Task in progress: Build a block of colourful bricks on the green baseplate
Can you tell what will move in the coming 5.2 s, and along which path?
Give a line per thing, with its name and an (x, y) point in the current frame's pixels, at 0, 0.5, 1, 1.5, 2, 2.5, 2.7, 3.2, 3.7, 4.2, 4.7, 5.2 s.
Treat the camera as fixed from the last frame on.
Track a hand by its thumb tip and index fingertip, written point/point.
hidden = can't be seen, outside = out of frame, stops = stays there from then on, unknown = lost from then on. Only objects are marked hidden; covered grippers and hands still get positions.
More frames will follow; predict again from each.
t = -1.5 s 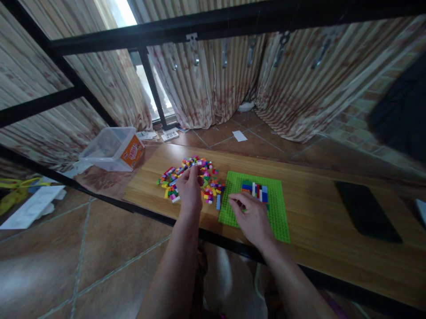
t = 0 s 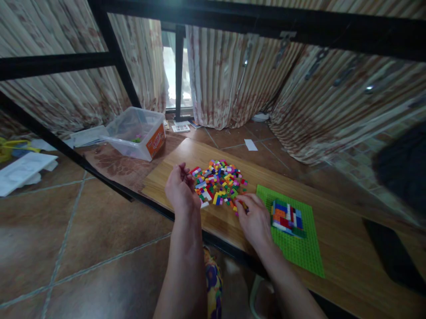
small pale pink brick: hidden hidden hidden hidden (280, 201) (305, 213) (303, 212) (290, 211) hidden hidden hidden hidden
left hand: (178, 164)/(183, 166) (179, 162)/(184, 165) (182, 162)/(187, 165) (186, 162)/(190, 165) (223, 167)/(222, 169) (280, 207)/(286, 207) (283, 210)/(289, 208) (276, 207)/(276, 199) (279, 212)/(279, 199) stops
right hand: (239, 202)/(235, 200) (238, 194)/(235, 189) (228, 194)/(223, 195) (229, 190)/(228, 187) (280, 197)/(283, 195) (306, 210)/(301, 209) (308, 211)/(297, 208) (293, 211)/(286, 210) (288, 209)/(282, 212) (296, 206)/(291, 208) (289, 212)/(286, 209) (288, 212)/(286, 209)

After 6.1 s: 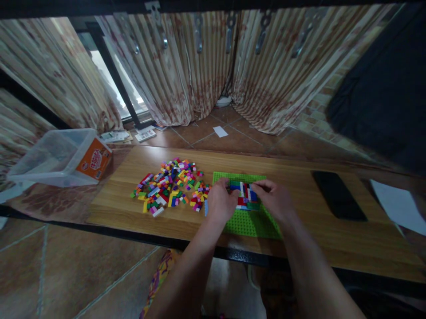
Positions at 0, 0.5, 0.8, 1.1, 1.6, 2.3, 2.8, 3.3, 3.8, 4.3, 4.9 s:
left hand: (236, 191)/(228, 180) (237, 192)/(231, 183) (237, 193)/(231, 185) (227, 184)/(225, 180) (176, 169)/(175, 161) (184, 175)/(191, 168) (211, 181)/(211, 167) (248, 187)/(248, 171) (253, 188)/(247, 179) (254, 186)/(246, 181) (255, 186)/(248, 183)
right hand: (252, 186)/(251, 187) (247, 202)/(255, 200) (248, 203)/(255, 201) (249, 201)/(254, 201) (256, 187)/(260, 194) (255, 187)/(254, 192) (256, 180)/(253, 184) (250, 184)/(250, 176) (251, 187)/(251, 178) (262, 178)/(254, 175) (255, 180)/(247, 183)

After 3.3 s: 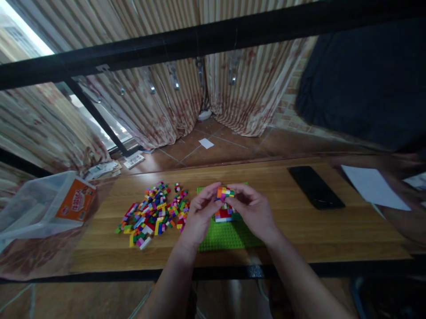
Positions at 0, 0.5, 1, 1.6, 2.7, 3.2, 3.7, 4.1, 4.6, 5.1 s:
left hand: (223, 201)/(222, 186) (227, 202)/(223, 193) (227, 200)/(223, 195) (229, 199)/(225, 197) (168, 200)/(166, 194) (173, 204)/(176, 197) (173, 203)/(178, 202) (192, 193)/(194, 193) (224, 197)/(224, 201) (223, 193)/(224, 201)
right hand: (225, 198)/(226, 190) (226, 200)/(226, 192) (234, 190)/(229, 187) (229, 193)/(225, 196) (223, 199)/(223, 196) (221, 201)/(221, 198) (223, 201)/(222, 198) (232, 192)/(231, 192) (226, 199)/(221, 195) (228, 197)/(226, 196)

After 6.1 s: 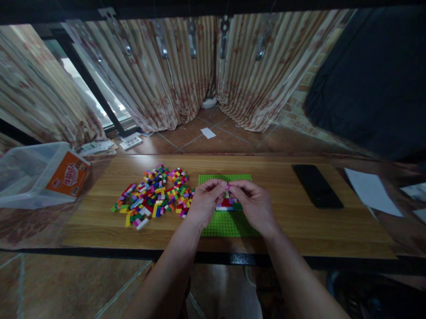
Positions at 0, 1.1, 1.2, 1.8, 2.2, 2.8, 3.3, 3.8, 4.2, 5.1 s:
small pink brick: (228, 187) (227, 185) (227, 187) (237, 183) (228, 184) (228, 184) hidden hidden hidden hidden
small magenta brick: hidden hidden hidden hidden hidden hidden hidden (210, 189) (211, 190) (225, 188)
left hand: (230, 184)/(226, 188) (228, 182)/(225, 186) (228, 183)/(226, 186) (214, 177)/(214, 181) (217, 179)/(215, 182) (219, 182)/(218, 184) (217, 179)/(217, 182) (198, 169)/(215, 173) (203, 166)/(219, 171) (161, 209)/(165, 209)
right hand: (229, 188)/(227, 188) (228, 187)/(229, 184) (227, 187)/(229, 184) (241, 182)/(235, 181) (229, 181)/(224, 177) (229, 183)/(224, 176) (231, 182)/(228, 172) (233, 180)/(229, 179) (215, 193)/(210, 193) (226, 188)/(223, 184)

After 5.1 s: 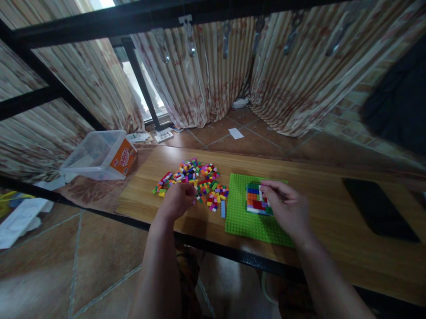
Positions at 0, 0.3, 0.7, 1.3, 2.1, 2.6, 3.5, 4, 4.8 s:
small magenta brick: (262, 188) (263, 189) (262, 187) (283, 183) (262, 193) (263, 193) (268, 194) (273, 189) (266, 188)
small white brick: hidden hidden hidden (227, 183) (260, 189) (262, 189) (268, 190) (272, 185) (265, 184)
left hand: (195, 197)/(198, 197) (195, 200)/(200, 199) (198, 198)/(202, 197) (230, 186)/(227, 184) (262, 190)/(259, 188) (262, 190)/(264, 191) (266, 191)/(268, 187) (253, 190)/(256, 185) (256, 197)/(264, 183)
right hand: (264, 189)/(259, 184) (266, 191)/(261, 186) (263, 190)/(259, 186) (283, 184)/(281, 181) (261, 194)/(262, 184) (262, 195)/(264, 185) (268, 194)/(264, 186) (272, 186)/(268, 184) (267, 186)/(261, 185)

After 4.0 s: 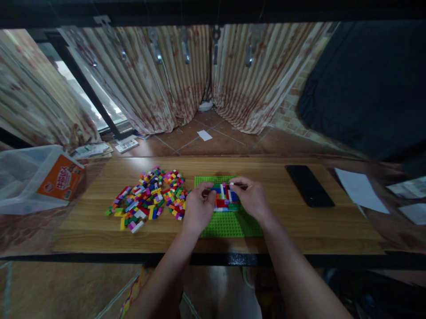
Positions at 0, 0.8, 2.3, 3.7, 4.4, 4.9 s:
small magenta brick: hidden hidden hidden (235, 178) (230, 183) (230, 185)
left hand: (214, 192)/(217, 187) (218, 198)/(224, 183) (166, 177)/(168, 171) (191, 183)/(193, 180) (201, 188)/(205, 185) (201, 189)/(206, 187)
right hand: (231, 184)/(228, 183) (227, 185)/(222, 185) (185, 218)/(181, 219) (235, 181)/(233, 181) (230, 184)/(227, 184) (231, 185)/(226, 186)

